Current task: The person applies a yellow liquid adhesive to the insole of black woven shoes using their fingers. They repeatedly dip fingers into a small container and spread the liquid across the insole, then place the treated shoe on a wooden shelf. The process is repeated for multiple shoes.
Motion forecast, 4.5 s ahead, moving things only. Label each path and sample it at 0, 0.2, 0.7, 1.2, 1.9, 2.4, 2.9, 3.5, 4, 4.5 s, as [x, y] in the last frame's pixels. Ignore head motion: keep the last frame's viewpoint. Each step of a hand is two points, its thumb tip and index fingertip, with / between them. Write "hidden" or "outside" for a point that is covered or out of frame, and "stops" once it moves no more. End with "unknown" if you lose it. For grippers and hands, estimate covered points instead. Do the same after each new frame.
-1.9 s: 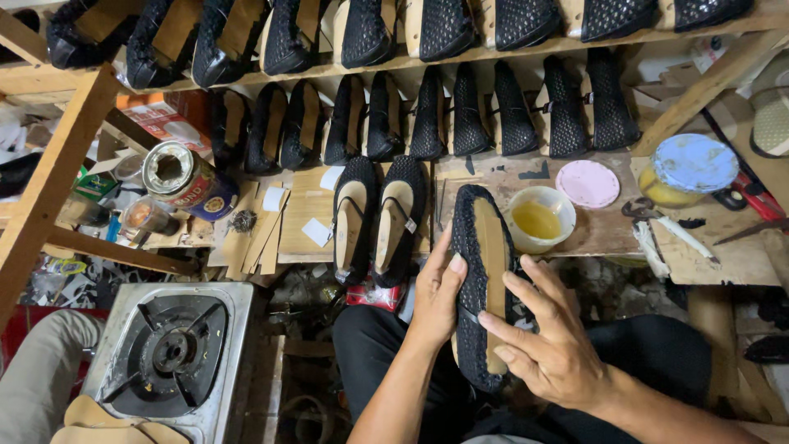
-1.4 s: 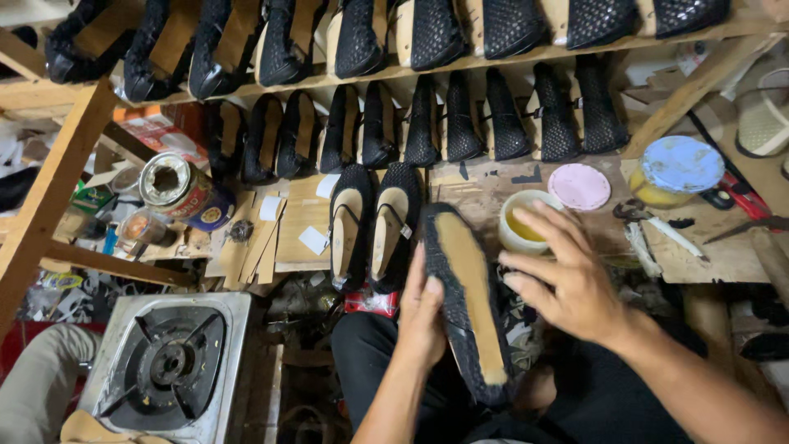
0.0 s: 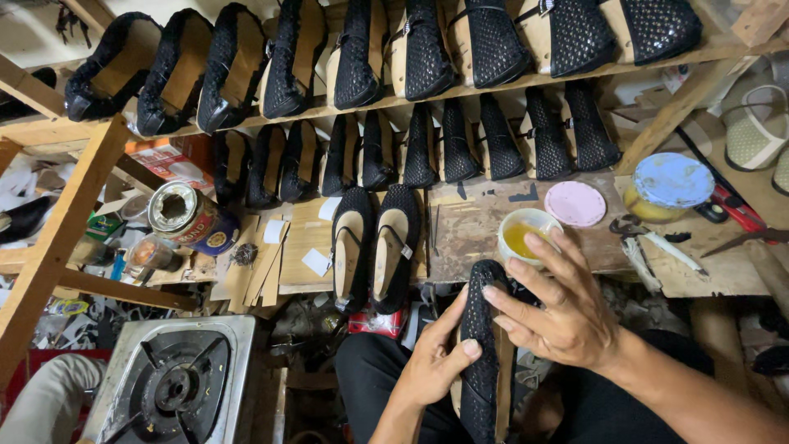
black woven shoe with tan insole: [486, 352] [486, 349] [487, 344] [452, 320] [457, 336] [479, 312] [474, 310] [472, 313] [461, 310] [467, 307]
left hand: [481, 346]/[472, 287] [481, 348]/[472, 286] [480, 348]/[468, 287] [395, 303]/[419, 281] [418, 326]/[441, 292] [443, 297]/[457, 270] [441, 291]/[452, 269] [433, 288]/[460, 280] [424, 290]/[454, 272] [428, 291]/[446, 263]
right hand: [499, 319]/[487, 296] [501, 318]/[490, 294] [499, 311]/[488, 278] [538, 330]/[519, 290] [513, 258]/[526, 252] [523, 354]/[496, 340] [482, 397]/[456, 367] [473, 405]/[452, 382] [503, 330]/[505, 312] [526, 246]/[542, 247]

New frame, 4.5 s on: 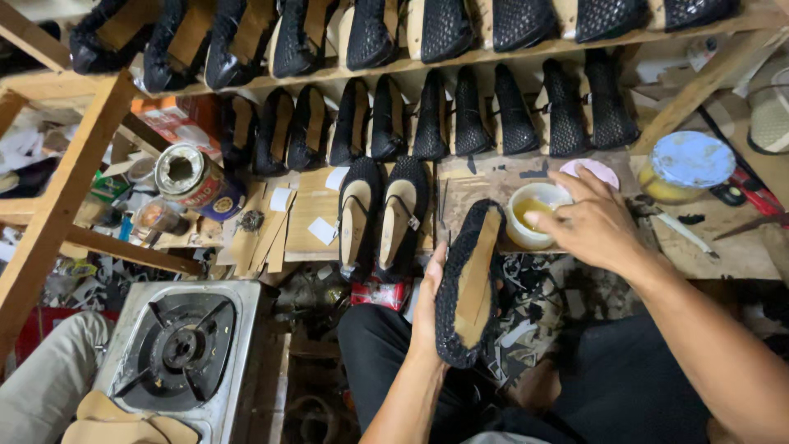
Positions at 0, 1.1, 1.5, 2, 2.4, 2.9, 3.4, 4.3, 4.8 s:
black woven shoe with tan insole: [470, 282] [488, 290] [481, 294] [462, 294] [454, 300] [478, 293] [494, 299] [485, 280] [465, 269]
left hand: [432, 265]/[451, 239] [454, 266]/[468, 245] [447, 269]/[469, 252] [422, 275]/[454, 253] [420, 291]/[439, 257] [446, 266]/[461, 246] [467, 276]/[475, 253] [456, 274]/[465, 238] [432, 247]/[441, 214]
right hand: [533, 225]/[548, 228] [492, 362]/[470, 331] [489, 387]/[463, 359] [529, 302]/[528, 286] [511, 261]/[527, 210] [541, 316]/[510, 307] [505, 371]/[485, 336] [508, 272]/[496, 248] [511, 233]/[524, 200]

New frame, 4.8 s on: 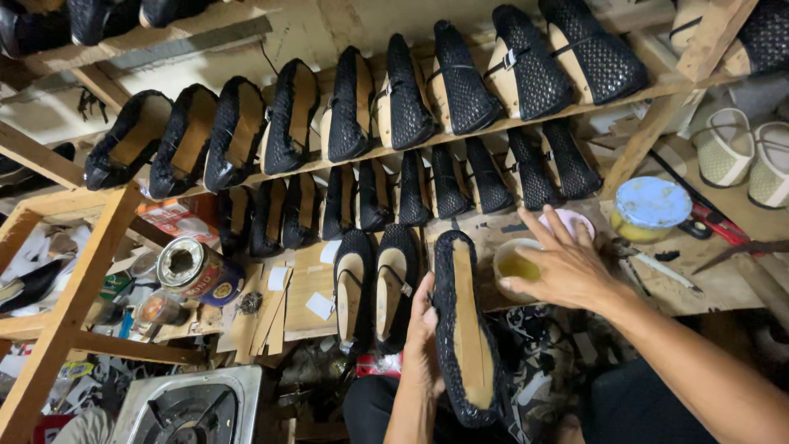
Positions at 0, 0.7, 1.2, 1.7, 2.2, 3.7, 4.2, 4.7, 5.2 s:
black woven shoe with tan insole: [466, 328] [483, 343] [488, 347] [487, 350] [463, 350] [483, 358] stops
left hand: [430, 310]/[435, 274] [452, 307]/[461, 278] [457, 313]/[460, 280] [462, 319]/[466, 285] [426, 314]/[442, 281] [465, 341]/[448, 294] [466, 339]/[451, 296] [455, 332]/[449, 294] [452, 325]/[448, 290]
right hand: [506, 286]/[514, 252] [502, 358]/[481, 300] [496, 372]/[475, 349] [505, 306]/[491, 285] [525, 287]/[542, 286] [496, 315]/[487, 286] [500, 312]/[492, 283] [488, 334]/[472, 308] [487, 362]/[470, 336]

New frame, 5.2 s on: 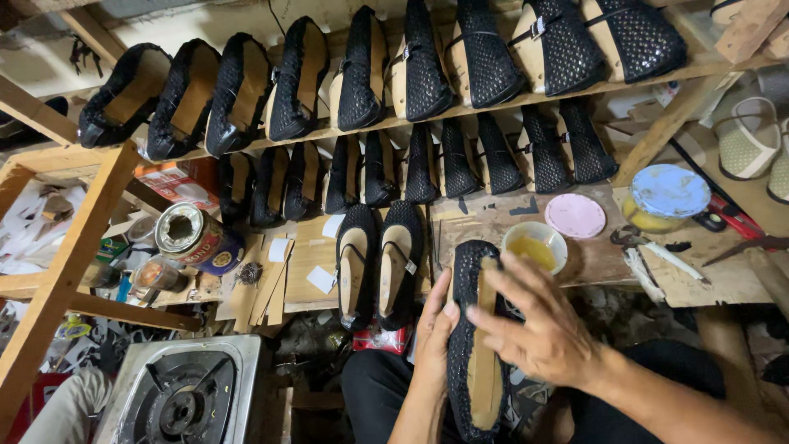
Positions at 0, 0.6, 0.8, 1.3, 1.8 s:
black woven shoe with tan insole: [477, 340] [453, 322] [481, 356] [460, 312] [470, 288]
left hand: [452, 304]/[449, 270] [370, 315]/[424, 273] [368, 320]/[461, 308] [432, 324]/[443, 286] [446, 300]/[441, 263]
right hand: [486, 342]/[471, 316] [530, 359]/[517, 283] [546, 321]/[524, 243] [516, 275]/[526, 256] [521, 355]/[495, 332]

